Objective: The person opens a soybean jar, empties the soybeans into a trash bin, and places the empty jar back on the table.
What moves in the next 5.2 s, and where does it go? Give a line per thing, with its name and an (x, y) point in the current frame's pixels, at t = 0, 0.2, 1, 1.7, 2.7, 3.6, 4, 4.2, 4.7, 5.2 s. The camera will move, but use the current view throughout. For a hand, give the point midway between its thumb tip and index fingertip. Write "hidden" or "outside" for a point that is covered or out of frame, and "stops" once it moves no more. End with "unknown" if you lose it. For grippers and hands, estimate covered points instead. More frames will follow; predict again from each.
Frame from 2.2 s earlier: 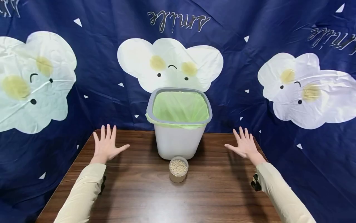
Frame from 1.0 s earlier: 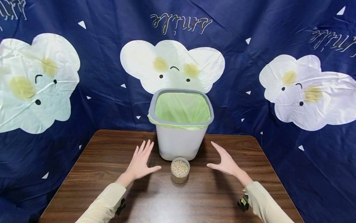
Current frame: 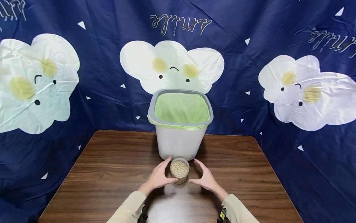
clear plastic jar: (180, 172) (180, 172) (180, 171) (178, 170) (181, 165) (182, 165) (183, 165) (184, 162) (182, 166) (184, 162)
round clear plastic lid: (180, 167) (180, 167) (180, 167) (178, 165) (180, 159) (181, 159) (182, 159) (183, 156) (181, 159) (182, 156)
left hand: (169, 168) (170, 169) (171, 169) (171, 168) (170, 162) (172, 161) stops
right hand: (187, 171) (186, 172) (176, 174) (176, 172) (180, 166) (179, 165) (180, 164) (181, 162) (180, 165) (180, 162)

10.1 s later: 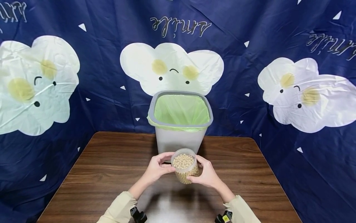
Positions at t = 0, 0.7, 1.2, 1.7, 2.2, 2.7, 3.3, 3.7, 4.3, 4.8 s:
clear plastic jar: (185, 168) (186, 164) (185, 165) (185, 171) (185, 167) (188, 166) (195, 165) (197, 165) stops
round clear plastic lid: (184, 160) (184, 156) (183, 157) (183, 163) (183, 159) (167, 149) (146, 155) (136, 163) (135, 175) (134, 176)
left hand: (171, 161) (173, 158) (173, 159) (173, 162) (173, 159) (158, 152) (137, 157) (127, 164) (127, 175) (125, 178)
right hand: (183, 167) (183, 164) (182, 164) (183, 170) (182, 168) (186, 166) (194, 166) (195, 166) stops

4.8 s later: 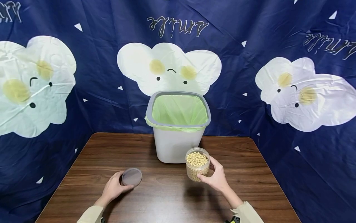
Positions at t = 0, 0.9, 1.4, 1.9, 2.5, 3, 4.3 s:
clear plastic jar: (197, 164) (202, 160) (203, 160) (209, 151) (225, 124) (224, 107) (215, 104)
left hand: (123, 179) (122, 144) (146, 120) stops
right hand: (196, 166) (200, 163) (201, 163) (208, 154) (224, 126) (222, 109) (215, 104)

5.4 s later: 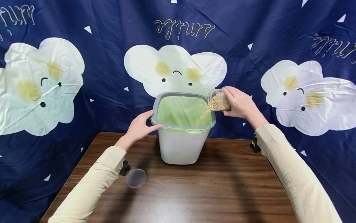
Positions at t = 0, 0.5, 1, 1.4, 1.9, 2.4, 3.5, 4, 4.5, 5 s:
clear plastic jar: (220, 100) (220, 100) (220, 100) (217, 100) (214, 101) (213, 100) (212, 102) (217, 105) (228, 106) (237, 120)
right hand: (219, 100) (220, 100) (219, 100) (216, 100) (213, 99) (213, 97) (212, 99) (216, 104) (229, 107) (238, 121)

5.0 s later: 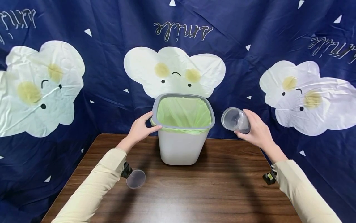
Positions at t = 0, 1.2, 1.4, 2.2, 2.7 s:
clear plastic jar: (235, 120) (231, 160) (228, 164) (225, 170) (225, 171)
right hand: (236, 122) (229, 162) (226, 167) (222, 175) (223, 175)

